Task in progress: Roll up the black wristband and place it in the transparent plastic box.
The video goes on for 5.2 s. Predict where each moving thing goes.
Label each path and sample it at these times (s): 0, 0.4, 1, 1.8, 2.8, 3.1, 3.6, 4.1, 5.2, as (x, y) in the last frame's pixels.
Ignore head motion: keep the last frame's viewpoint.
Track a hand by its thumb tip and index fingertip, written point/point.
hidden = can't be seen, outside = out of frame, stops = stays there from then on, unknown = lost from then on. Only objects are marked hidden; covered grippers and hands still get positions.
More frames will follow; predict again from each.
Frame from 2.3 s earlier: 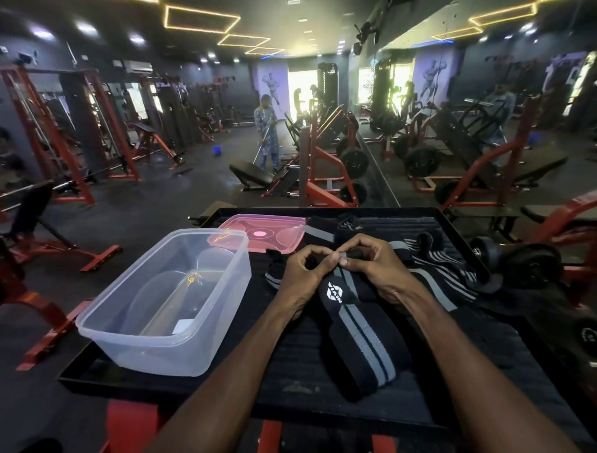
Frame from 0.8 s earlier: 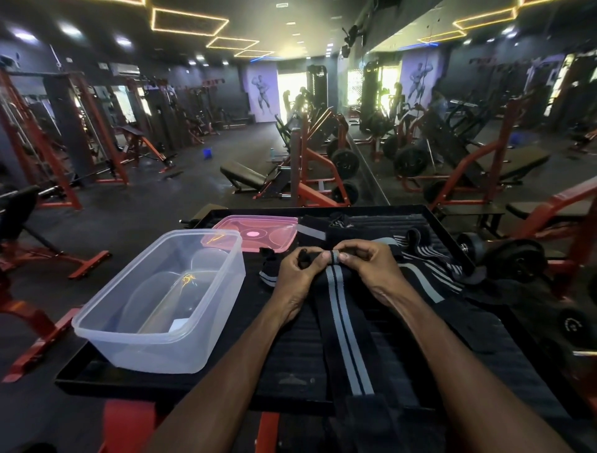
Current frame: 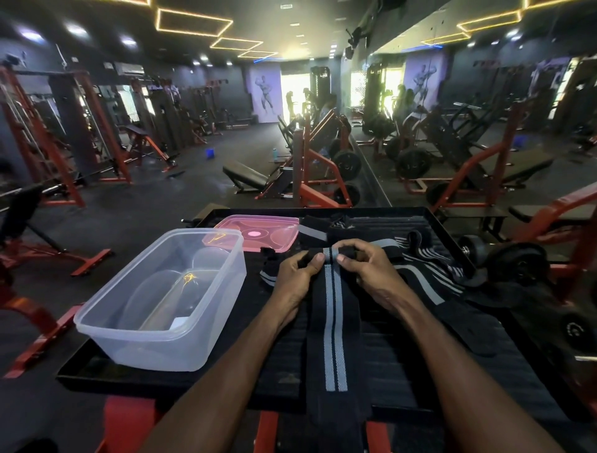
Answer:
black wristband with two grey stripes: (334, 313) (335, 315) (340, 308) (338, 298) (341, 291) (338, 288) (337, 278) (334, 264) (336, 264)
left hand: (326, 257)/(331, 257) (324, 262)/(331, 257) (326, 264)/(328, 255) (333, 266)/(330, 255) (334, 263)/(330, 259) (334, 271)/(331, 258) (331, 269)/(329, 253) (326, 260)/(327, 253) (329, 257)/(332, 257)
right hand: (337, 251)/(331, 250) (341, 245)/(337, 259) (334, 260)/(337, 258) (342, 266)/(338, 256) (340, 269)/(337, 260) (336, 262)/(334, 268) (339, 260)/(335, 260) (340, 259)/(336, 255) (342, 263)/(341, 253)

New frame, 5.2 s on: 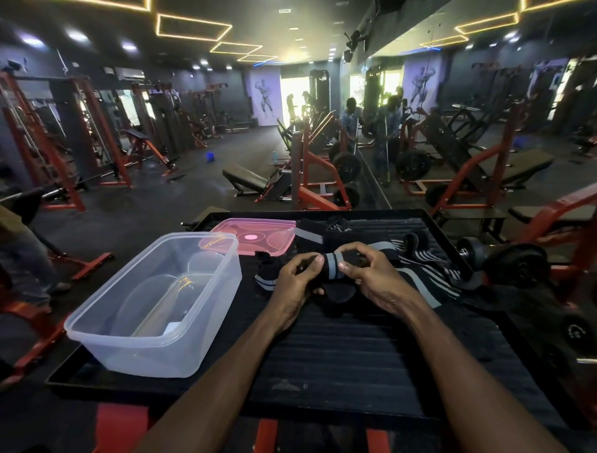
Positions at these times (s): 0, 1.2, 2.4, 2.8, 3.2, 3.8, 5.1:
black wristband with two grey stripes: (332, 267) (331, 271) (265, 292) (269, 292) (273, 300) (264, 294) (264, 294)
rolled black wristband with two grey stripes: (267, 274) (267, 274) (267, 274) (267, 274) (267, 274) (271, 254) (165, 261)
left hand: (324, 260)/(327, 260) (321, 281)/(327, 257) (260, 303)/(250, 276) (256, 309)/(252, 294) (251, 287)/(251, 277) (230, 239)/(230, 247) (147, 258)/(147, 252)
right hand: (337, 266)/(336, 256) (331, 292)/(334, 269) (264, 304)/(265, 293) (258, 311)/(270, 290) (288, 264)/(287, 261) (268, 261)/(274, 248) (168, 265)/(173, 253)

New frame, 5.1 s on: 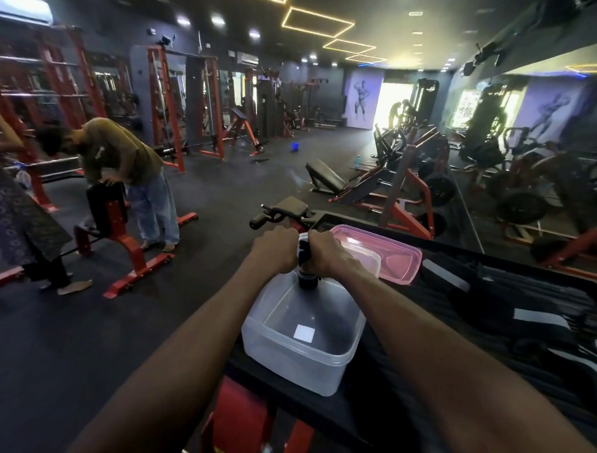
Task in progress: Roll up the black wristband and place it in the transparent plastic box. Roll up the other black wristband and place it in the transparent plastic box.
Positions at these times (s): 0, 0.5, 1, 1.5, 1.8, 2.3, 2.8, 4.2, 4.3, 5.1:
black wristband with two grey stripes: (405, 331) (405, 331) (405, 329) (366, 231) (338, 274) (329, 276) (335, 273) stops
rolled black wristband with two grey stripes: (306, 262) (308, 272) (310, 278) (309, 273) (309, 273) (308, 274) hidden (309, 268) stops
black wristband with one grey stripe: (471, 291) (471, 291) (471, 291) (471, 291) (471, 291) (471, 291) (471, 291) (517, 312) (526, 320) (477, 386)
left hand: (291, 253)/(289, 246) (308, 248)/(302, 234) (313, 257)/(311, 244) (311, 265)/(308, 251) (309, 269)/(308, 254) (308, 268)/(309, 255) (386, 232)/(380, 228) (482, 300)/(484, 287) (477, 293)/(475, 286) (445, 315)/(440, 311)
right hand: (304, 265)/(308, 252) (356, 240)/(356, 242) (403, 335)/(408, 325) (353, 236)/(370, 217) (336, 267)/(339, 260) (328, 267)/(333, 252) (402, 236)/(398, 244) (532, 323)/(538, 309) (538, 322)/(552, 317) (509, 334)/(521, 354)

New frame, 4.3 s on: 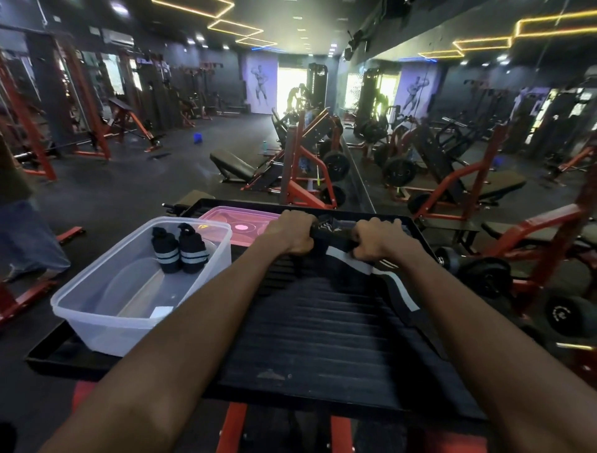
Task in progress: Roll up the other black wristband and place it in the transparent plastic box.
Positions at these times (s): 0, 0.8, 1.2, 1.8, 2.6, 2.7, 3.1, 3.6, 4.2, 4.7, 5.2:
black wristband with one grey stripe: (340, 252) (318, 313) (303, 316) (294, 322) (281, 304) stops
black wristband with one grey stripe: (401, 290) (401, 290) (361, 258) (352, 289) (338, 309) (336, 309) (311, 297) (303, 302) (322, 302) stops
left hand: (305, 239)/(307, 235) (290, 264)/(289, 262) (266, 267)/(261, 262) (306, 257)/(297, 256) (307, 257)/(300, 264) (318, 248)/(313, 255) (313, 225)/(321, 245) (308, 256)/(312, 253) (328, 235)/(324, 250) (322, 252)/(325, 246) (324, 247)/(327, 245)
right hand: (347, 251)/(357, 246) (328, 266)/(337, 278) (361, 285)/(380, 266) (316, 261)/(316, 270) (315, 244)/(316, 261) (318, 239)/(315, 254) (325, 243)/(323, 236) (322, 238)/(317, 242) (328, 244)/(324, 242) (330, 250)/(331, 248) (334, 248)/(331, 249)

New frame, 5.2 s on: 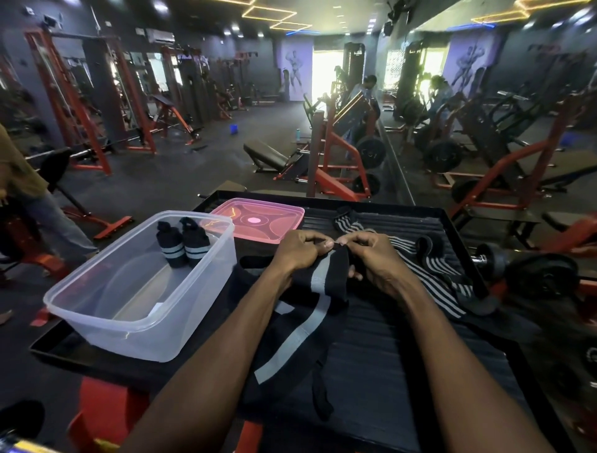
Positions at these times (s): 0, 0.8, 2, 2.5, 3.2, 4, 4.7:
left hand: (331, 244)/(335, 243) (343, 239)/(341, 242) (343, 236)/(346, 237) (332, 230)/(336, 233) (337, 236)/(342, 228) (321, 227)/(332, 233) (338, 235)/(341, 232)
right hand: (344, 245)/(340, 246) (347, 238)/(347, 235) (349, 232)/(346, 236) (353, 228)/(342, 232) (354, 231)/(345, 233) (352, 238)/(345, 227) (353, 243)/(352, 231)

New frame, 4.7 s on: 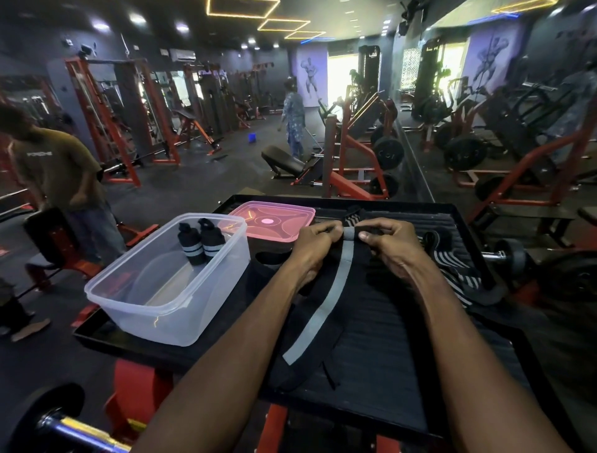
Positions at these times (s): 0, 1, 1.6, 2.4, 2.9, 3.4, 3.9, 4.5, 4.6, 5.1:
black wristband with one grey stripe: (334, 293) (367, 297) (349, 294) (355, 292) (359, 284) (354, 280) (357, 273) (353, 268) stops
left hand: (343, 230)/(346, 227) (355, 236)/(358, 233) (344, 242)/(342, 233) (349, 250)/(348, 232) (346, 235)/(348, 234) (340, 229)/(338, 236) (346, 228)/(348, 234) (342, 237)/(345, 226) (342, 238)/(345, 226) (338, 224)/(341, 234)
right hand: (358, 237)/(356, 226) (363, 243)/(362, 224) (358, 240)/(356, 235) (356, 242)/(354, 240) (355, 238)/(352, 234) (352, 241)/(348, 230) (357, 240)/(353, 227) (357, 239)/(357, 223) (357, 241)/(355, 228) (354, 245)/(349, 230)

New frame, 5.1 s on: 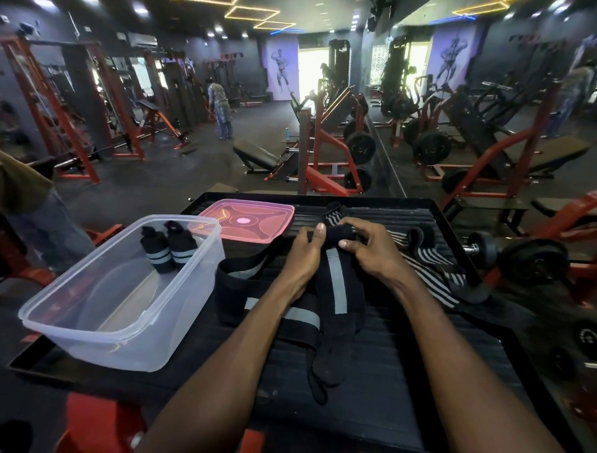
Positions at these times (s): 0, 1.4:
black wristband with one grey stripe: (337, 269) (335, 241)
left hand: (322, 224)/(325, 234) (331, 238)/(331, 228)
right hand: (339, 246)/(334, 230) (341, 231)/(339, 225)

